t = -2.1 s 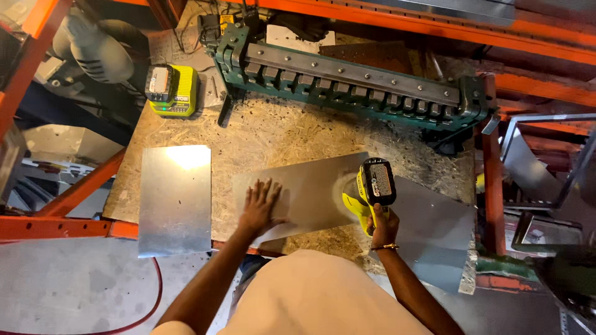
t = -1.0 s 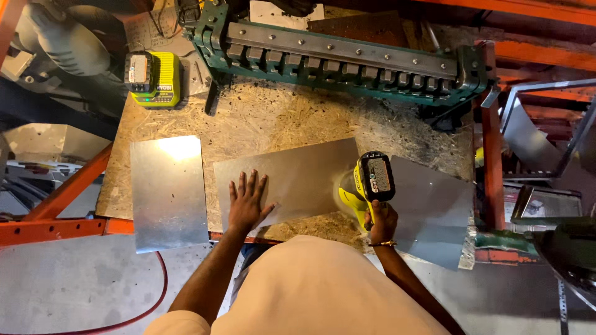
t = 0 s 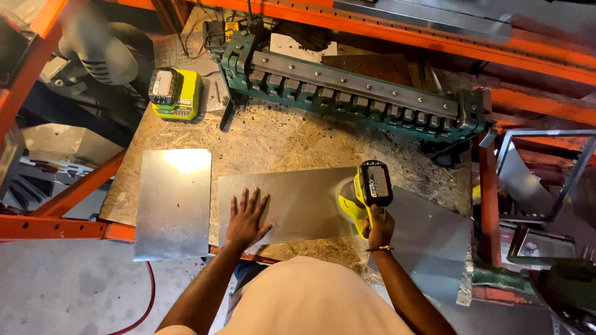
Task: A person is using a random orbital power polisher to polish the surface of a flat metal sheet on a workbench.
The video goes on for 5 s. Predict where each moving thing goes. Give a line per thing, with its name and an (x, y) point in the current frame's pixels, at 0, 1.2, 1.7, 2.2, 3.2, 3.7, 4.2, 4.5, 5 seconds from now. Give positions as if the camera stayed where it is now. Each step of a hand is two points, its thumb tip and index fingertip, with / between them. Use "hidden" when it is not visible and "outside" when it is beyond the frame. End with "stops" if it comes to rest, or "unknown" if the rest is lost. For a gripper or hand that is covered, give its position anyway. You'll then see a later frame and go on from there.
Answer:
yellow-green cordless orbital polisher: (366, 195) (342, 182) (334, 186) (319, 197) (332, 216) (322, 211) (312, 195) (306, 185) (313, 180)
left hand: (275, 225)/(269, 194) (278, 232)/(269, 198) (277, 231)/(270, 197) (277, 231)/(269, 197) (280, 227)/(269, 195) (279, 229)/(269, 197) (279, 231)/(269, 198) (278, 233)/(269, 199) (262, 241)/(249, 196)
right hand: (373, 202)/(369, 216) (346, 188)/(346, 202) (341, 193)/(340, 205) (327, 206)/(328, 215) (343, 227)/(341, 238) (331, 222)/(333, 232) (321, 203)/(319, 218) (310, 194)/(313, 211) (319, 188)/(320, 202)

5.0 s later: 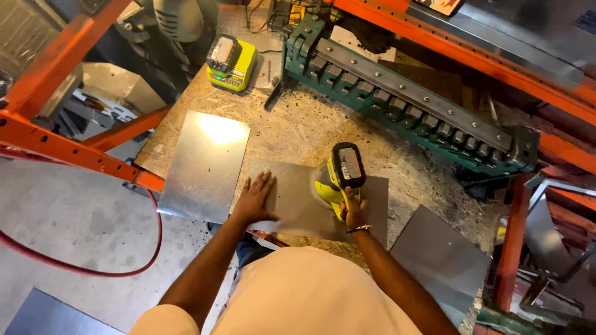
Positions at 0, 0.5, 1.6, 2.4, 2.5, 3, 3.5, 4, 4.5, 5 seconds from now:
yellow-green cordless orbital polisher: (342, 177) (327, 183) (317, 210) (310, 212) (309, 212) (311, 195) (302, 183) (308, 173) (265, 177) (280, 160)
left hand: (279, 223)/(277, 177) (259, 229)/(274, 177) (261, 225)/(276, 176) (263, 226)/(277, 177) (263, 227)/(277, 177) (265, 228)/(277, 179) (266, 231)/(275, 181) (277, 239)/(277, 216) (277, 240)/(275, 227) (269, 246)/(274, 221)
right hand: (347, 186)/(343, 200) (332, 193)/(331, 210) (327, 224)/(328, 224) (318, 226)/(322, 227) (316, 226)/(319, 227) (319, 206)/(317, 210) (307, 193)/(308, 203) (312, 178)/(313, 191) (276, 188)/(282, 193) (283, 170)/(284, 179)

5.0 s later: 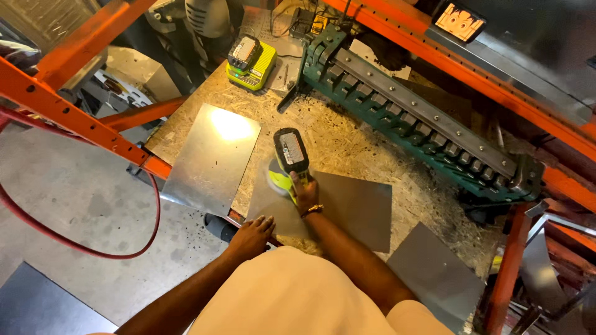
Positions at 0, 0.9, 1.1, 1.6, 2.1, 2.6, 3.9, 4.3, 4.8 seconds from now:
yellow-green cordless orbital polisher: (289, 163) (350, 191) (354, 194) (386, 203) (380, 210) (355, 226) (300, 186) (266, 178) (282, 170)
left hand: (267, 247)/(275, 223) (270, 214)/(286, 184) (267, 211)/(288, 177) (267, 215)/(287, 178) (268, 214)/(287, 178) (269, 216)/(288, 178) (259, 239)/(264, 227) (260, 254)/(264, 224) (253, 247)/(262, 222)
right hand: (290, 173)/(290, 182) (355, 202)/(352, 207) (360, 204)/(358, 212) (392, 209)/(383, 221) (386, 218)/(379, 232) (363, 240)/(359, 249) (307, 189)/(313, 195) (274, 190)/(278, 195) (288, 181)/(289, 188)

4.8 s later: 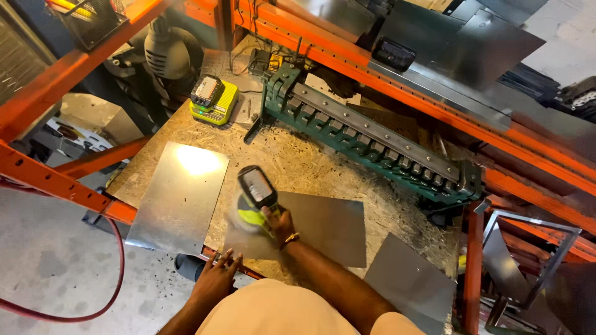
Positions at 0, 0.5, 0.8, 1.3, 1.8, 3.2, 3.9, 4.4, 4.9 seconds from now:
yellow-green cordless orbital polisher: (256, 198) (257, 191) (251, 193) (239, 196) (290, 195) (284, 224) (262, 235) (248, 241) (237, 240)
left hand: (234, 282)/(241, 254) (232, 282)/(243, 252) (232, 282)/(241, 252) (233, 280)/(242, 253) (235, 279)/(241, 251) (239, 204)/(250, 198) (238, 210)/(248, 199) (244, 204)/(249, 201) (245, 207)/(249, 202)
right hand: (264, 208)/(265, 215) (261, 202)/(266, 213) (256, 201)/(264, 218) (247, 204)/(253, 210) (297, 203)/(298, 214) (290, 233)/(299, 236) (277, 245)/(284, 249) (263, 253)/(269, 248) (252, 257)/(256, 251)

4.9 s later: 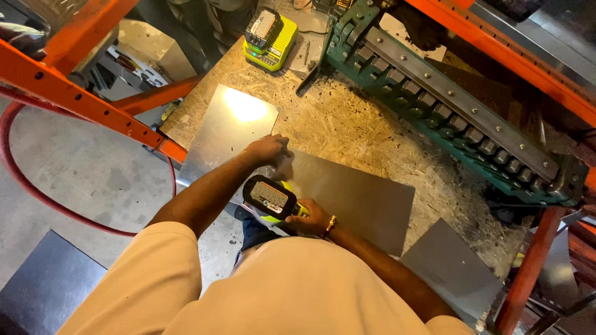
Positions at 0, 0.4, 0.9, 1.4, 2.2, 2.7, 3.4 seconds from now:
yellow-green cordless orbital polisher: (272, 201) (274, 196) (314, 174) (345, 172) (389, 191) (405, 206) (388, 213)
left hand: (284, 165)/(288, 160) (284, 163)/(288, 162) (277, 156)/(288, 155) (283, 192)/(291, 151) (283, 192)/(290, 152) (281, 191)/(292, 153) (286, 246)/(301, 207)
right hand: (284, 221)/(288, 214) (281, 216)/(287, 211) (319, 190)/(323, 196) (351, 186)/(351, 192) (393, 200)/(387, 213) (408, 224)/(398, 227) (383, 236)/(376, 240)

